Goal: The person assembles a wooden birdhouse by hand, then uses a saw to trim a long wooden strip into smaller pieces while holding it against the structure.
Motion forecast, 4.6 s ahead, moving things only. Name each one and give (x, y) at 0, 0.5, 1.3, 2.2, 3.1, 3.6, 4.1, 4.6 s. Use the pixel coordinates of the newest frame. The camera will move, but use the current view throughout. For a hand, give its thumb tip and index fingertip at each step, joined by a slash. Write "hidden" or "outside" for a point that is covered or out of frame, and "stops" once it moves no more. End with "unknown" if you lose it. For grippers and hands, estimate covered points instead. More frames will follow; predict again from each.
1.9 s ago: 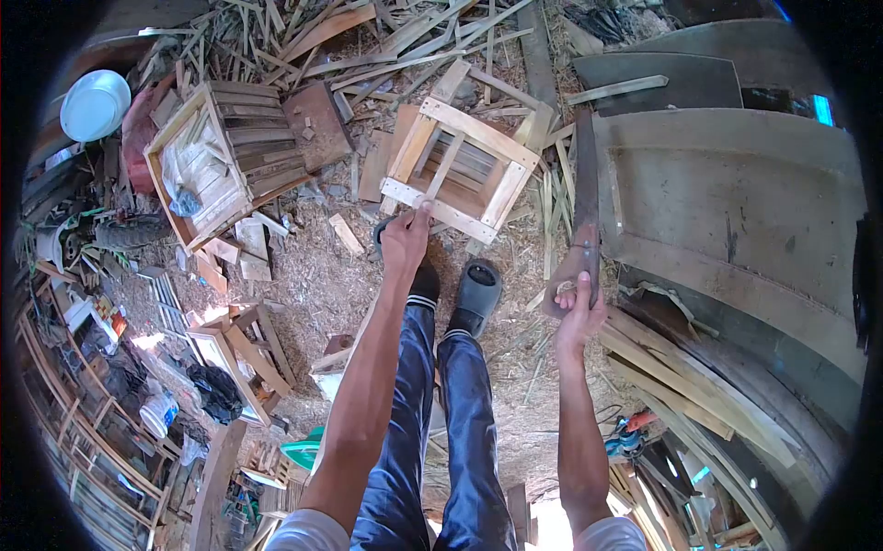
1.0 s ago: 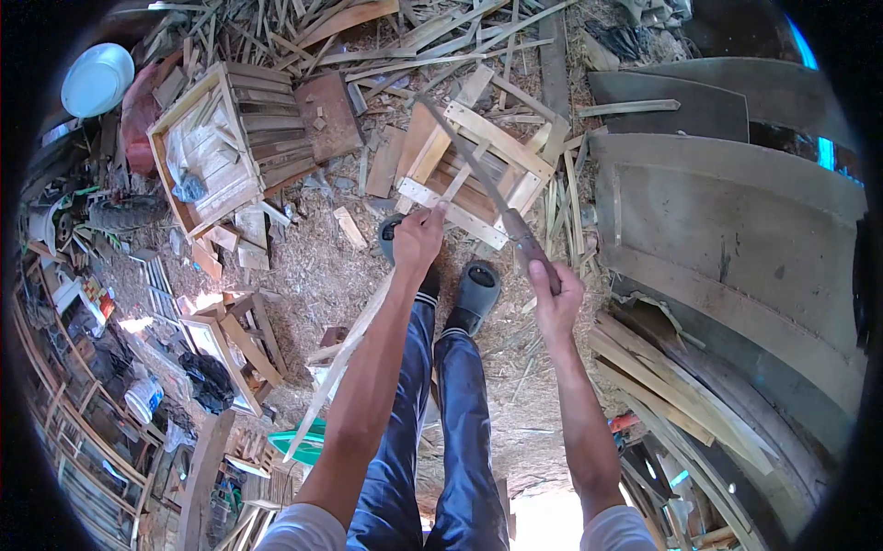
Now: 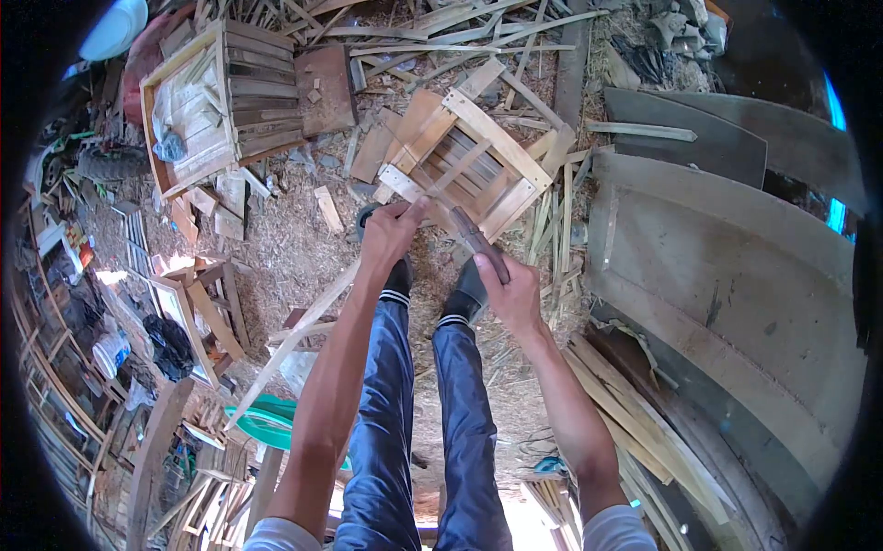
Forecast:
hand saw with brown handle: (448, 211) (448, 209) (441, 207) (445, 215) (466, 235) (477, 250) (465, 236) (448, 152)
long thin wooden strip: (346, 278) (351, 278) (352, 281) (349, 283) (346, 286) (348, 288) (345, 288) (299, 306)
left hand: (425, 197)/(413, 210) (425, 197)/(415, 209) (423, 196)/(411, 211) (424, 196)/(413, 211) (423, 196)/(415, 208) (426, 198)/(419, 208) (424, 196)/(417, 216) (378, 196)/(376, 214)
right hand: (480, 256)/(487, 265) (485, 251)/(494, 264) (478, 259)/(492, 274) (487, 273)/(500, 281) (499, 288)/(506, 288) (506, 295)/(515, 311) (495, 283)/(502, 295) (499, 256)/(499, 291)

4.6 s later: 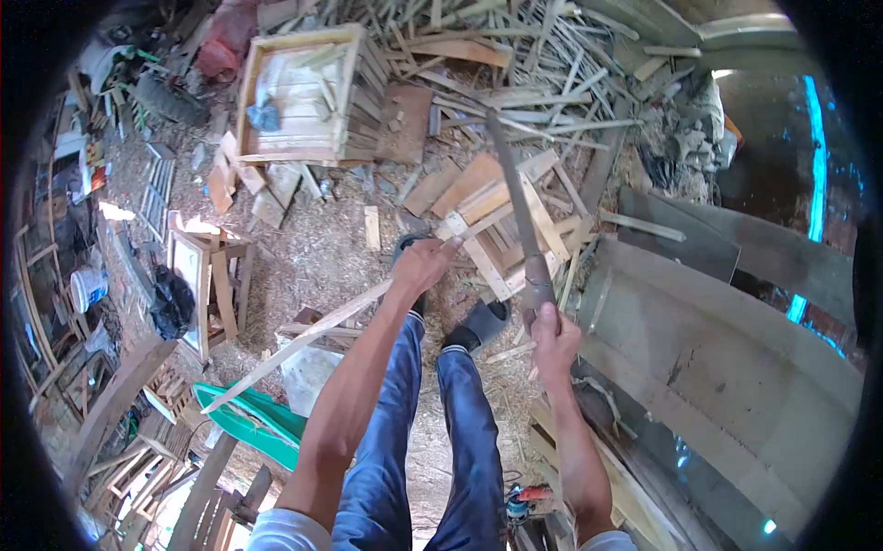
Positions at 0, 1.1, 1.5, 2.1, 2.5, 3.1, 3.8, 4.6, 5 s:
hand saw with brown handle: (524, 220) (291, 141) (306, 154) (271, 182) (206, 270) (281, 185) (378, 152) (315, 170) (316, 179)
long thin wooden strip: (359, 302) (209, 234) (225, 225) (241, 215) (196, 225) (195, 222) (237, 209) (224, 215) (227, 222)
left hand: (458, 234)/(441, 247) (268, 165)/(267, 182) (279, 175)/(269, 182) (283, 171)/(277, 172) (238, 154)/(246, 146) (271, 128)/(268, 130) (355, 120)/(346, 127) (308, 149)/(297, 148) (296, 164)/(284, 165)
right hand: (544, 298)/(533, 324) (309, 191)/(323, 213) (319, 183)/(334, 190) (294, 218)/(319, 206) (253, 344)/(288, 331) (317, 271)/(336, 275) (384, 218)/(380, 246) (334, 237)/(341, 251) (334, 240)/(345, 253)

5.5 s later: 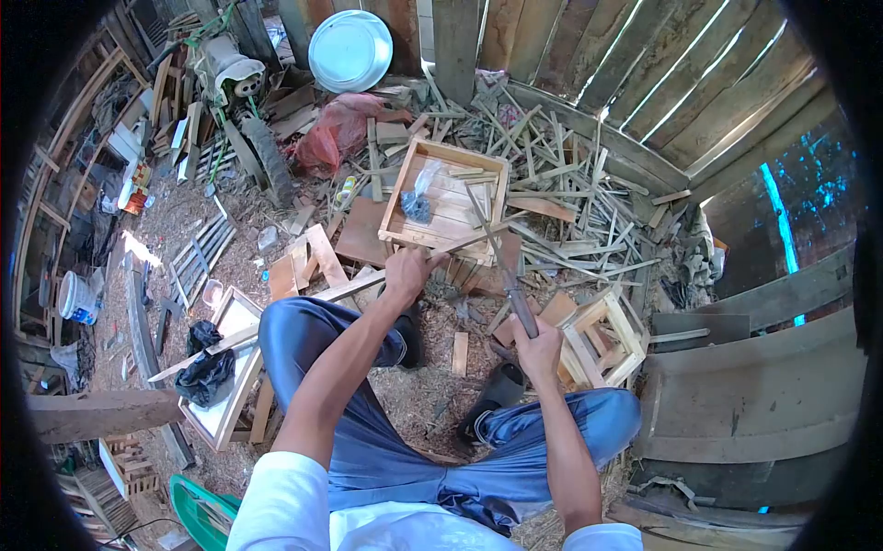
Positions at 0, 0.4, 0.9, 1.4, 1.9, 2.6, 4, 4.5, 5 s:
hand saw with brown handle: (504, 269) (506, 266) (503, 257) (504, 263) (493, 264) (479, 280) (470, 291) (467, 255) (463, 246)
long thin wooden strip: (345, 289) (347, 286) (350, 271) (350, 277) (344, 277) (352, 274) stops
left hand: (447, 253)/(420, 261) (446, 254)/(424, 249) (446, 237)/(443, 233) (449, 247)/(445, 241) stops
right hand: (515, 312)/(522, 331) (517, 309)/(520, 324) (512, 303)/(519, 324) (512, 308)/(520, 329) (507, 314)/(514, 335) (489, 330)/(498, 355) (478, 342)/(486, 359) (478, 304)/(484, 319) (475, 290)/(481, 307)

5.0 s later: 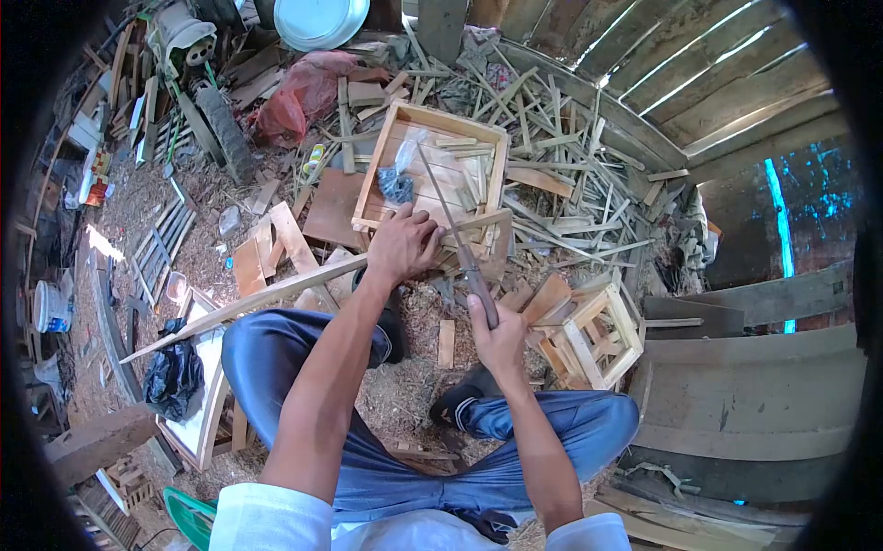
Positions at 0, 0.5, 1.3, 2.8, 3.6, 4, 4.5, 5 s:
hand saw with brown handle: (458, 241) (452, 243) (470, 300) (476, 314) (455, 252) (471, 308) (468, 305) (457, 260)
long thin wooden strip: (320, 275) (316, 276) (313, 276) (303, 281) (314, 276) stops
right hand: (474, 297)/(479, 313) (467, 302)/(473, 320) (480, 366)/(485, 381) (485, 376)/(489, 393) (469, 305)/(473, 326) (480, 365)/(482, 383) (478, 362)/(481, 376) (468, 325)/(471, 343)

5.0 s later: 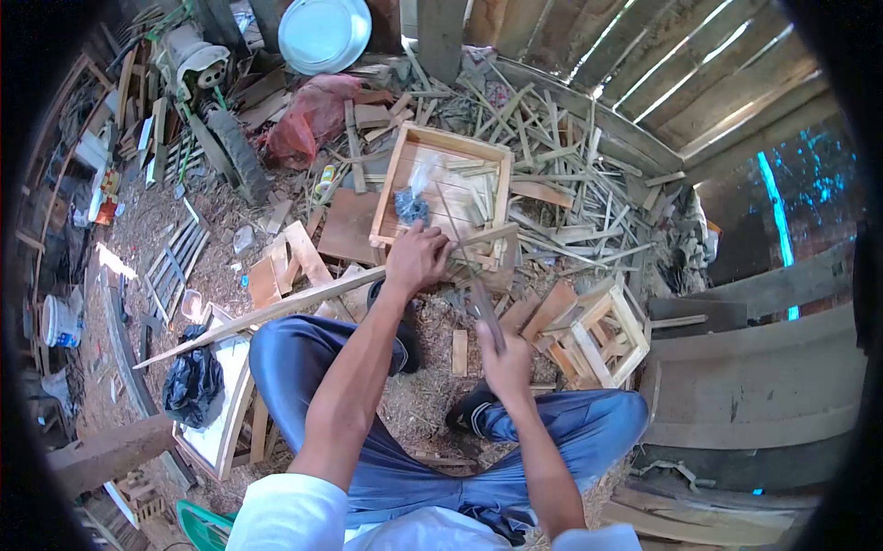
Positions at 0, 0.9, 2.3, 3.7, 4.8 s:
hand saw with brown handle: (469, 269) (465, 256) (476, 286) (482, 301) (480, 291)
right hand: (482, 327)/(485, 345) (479, 316)/(483, 323) (489, 340)/(493, 355) (492, 352)/(493, 357) (488, 337)/(491, 349)

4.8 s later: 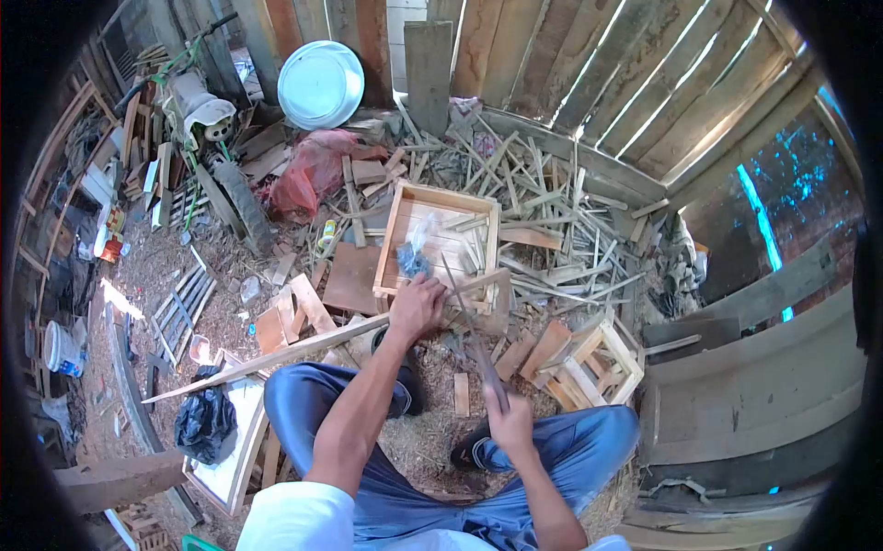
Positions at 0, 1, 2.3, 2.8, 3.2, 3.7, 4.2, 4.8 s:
hand saw with brown handle: (475, 335) (476, 339) (463, 303) (482, 345) (476, 337) (461, 299) stops
long thin wooden strip: (330, 339) (336, 337) (349, 330) (348, 329) (347, 332) (351, 329) (336, 329) (311, 341)
left hand: (446, 292)/(441, 292) (446, 292)/(440, 291) (446, 292)/(440, 294) (444, 294)/(442, 292) (445, 294)/(441, 293) (447, 302)/(443, 301) (448, 292)/(442, 290) (375, 328)/(358, 321)
right hand: (484, 376)/(489, 386) (488, 380)/(488, 388) (480, 357)/(484, 373) (491, 386)/(495, 401) (487, 375)/(486, 378) (476, 342)/(482, 362) stops

